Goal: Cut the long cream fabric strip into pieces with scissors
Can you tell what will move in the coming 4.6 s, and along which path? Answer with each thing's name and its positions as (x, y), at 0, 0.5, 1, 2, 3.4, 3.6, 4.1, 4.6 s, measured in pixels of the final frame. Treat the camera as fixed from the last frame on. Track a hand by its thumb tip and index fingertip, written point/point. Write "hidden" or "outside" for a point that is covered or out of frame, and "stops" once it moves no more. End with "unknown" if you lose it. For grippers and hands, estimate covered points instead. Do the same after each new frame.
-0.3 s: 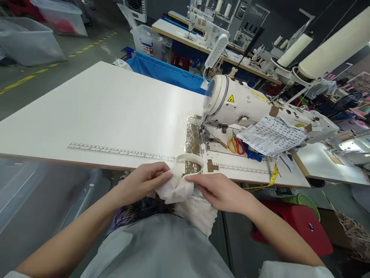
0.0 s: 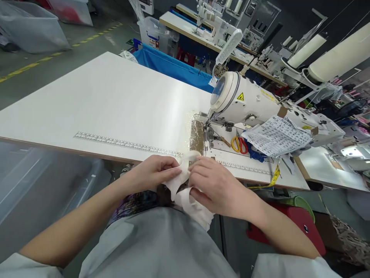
scissors with red and yellow handles: (239, 143) (239, 143) (239, 143) (239, 143) (239, 143) (239, 143) (239, 143) (244, 158)
long cream fabric strip: (184, 176) (178, 188) (175, 188) (181, 185) (184, 183) (183, 185) (173, 176) (177, 178)
left hand: (183, 170)/(175, 179) (186, 174)/(174, 181) (187, 175)/(179, 183) (179, 173)/(174, 180) (156, 162)/(154, 168) (156, 155)/(153, 163) (172, 152)/(172, 158) (183, 176)/(193, 174)
right hand: (192, 183)/(193, 191) (187, 173)/(192, 177) (188, 174)/(194, 176) (197, 172)/(204, 177) (214, 179)/(221, 189) (207, 184)/(214, 193) (224, 160)/(218, 161) (242, 162)/(243, 161)

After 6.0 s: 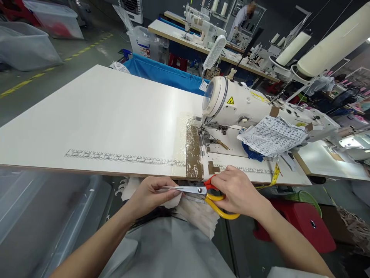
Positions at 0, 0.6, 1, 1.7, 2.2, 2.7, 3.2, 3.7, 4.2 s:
scissors with red and yellow handles: (207, 193) (207, 196) (244, 156) stops
long cream fabric strip: (172, 198) (175, 202) (168, 198) (127, 249) (133, 191) hidden hidden hidden hidden
long cream fabric strip: hidden hidden hidden hidden hidden hidden (181, 236) (171, 175) (174, 158)
left hand: (180, 190)/(179, 196) (186, 194)/(182, 202) (173, 193)/(170, 198) (135, 227)/(145, 208) (100, 192)/(106, 181) (177, 217)/(175, 220) (196, 224)/(182, 227) unknown
right hand: (213, 191)/(216, 190) (208, 196)/(218, 196) (239, 158)/(246, 161) (162, 205)/(160, 209) (183, 197)/(178, 188) (193, 215)/(191, 218) (193, 217)/(188, 216) (243, 170)/(242, 173) (249, 172)/(241, 165)

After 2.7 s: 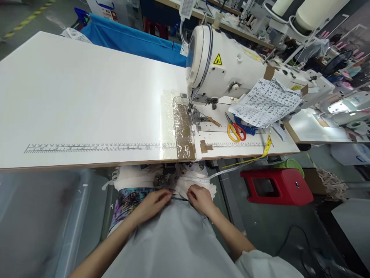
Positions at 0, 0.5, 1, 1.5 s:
long cream fabric strip: hidden (176, 214) (160, 159) (160, 140)
left hand: (173, 197)/(172, 200) (190, 201)/(177, 206) unknown
right hand: (189, 193)/(189, 195) (187, 196)/(183, 195) (235, 145)/(234, 148) (241, 145)/(233, 140)

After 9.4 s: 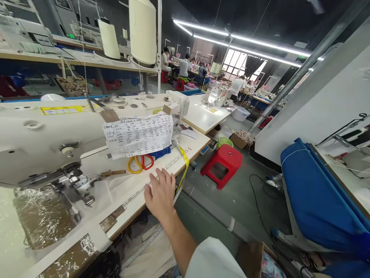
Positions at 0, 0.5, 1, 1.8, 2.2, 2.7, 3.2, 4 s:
long cream fabric strip: (78, 229) outside outside outside hidden hidden hidden hidden
right hand: (146, 186)/(148, 175) (148, 184)/(150, 174) (134, 199)/(132, 188) outside outside outside outside (143, 200)/(130, 195)

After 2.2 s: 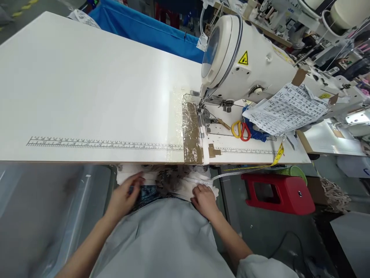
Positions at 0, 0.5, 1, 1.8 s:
long cream fabric strip: hidden (185, 198) (191, 208) (165, 139)
left hand: (140, 183)/(142, 174) (186, 186)/(184, 197) (155, 209)/(153, 211) (41, 144)/(49, 129)
right hand: (193, 196)/(194, 195) (188, 200)/(190, 207) (214, 203)/(218, 208) (239, 160)/(235, 149)

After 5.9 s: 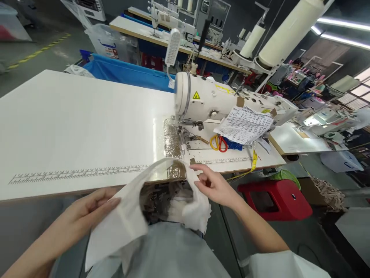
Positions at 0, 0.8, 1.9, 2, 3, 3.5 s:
long cream fabric strip: (147, 176) (139, 225) (139, 213) (145, 211) (147, 213) (147, 205)
left hand: (126, 199)/(123, 211) (147, 192)/(141, 201) (151, 191)/(148, 200) (153, 193)/(151, 198) (156, 194)/(150, 201) (136, 195)/(134, 204)
right hand: (197, 182)/(190, 173) (155, 200)/(161, 203) (155, 188)/(161, 190) (155, 187)/(161, 189) (153, 191)/(161, 190) (164, 186)/(173, 189)

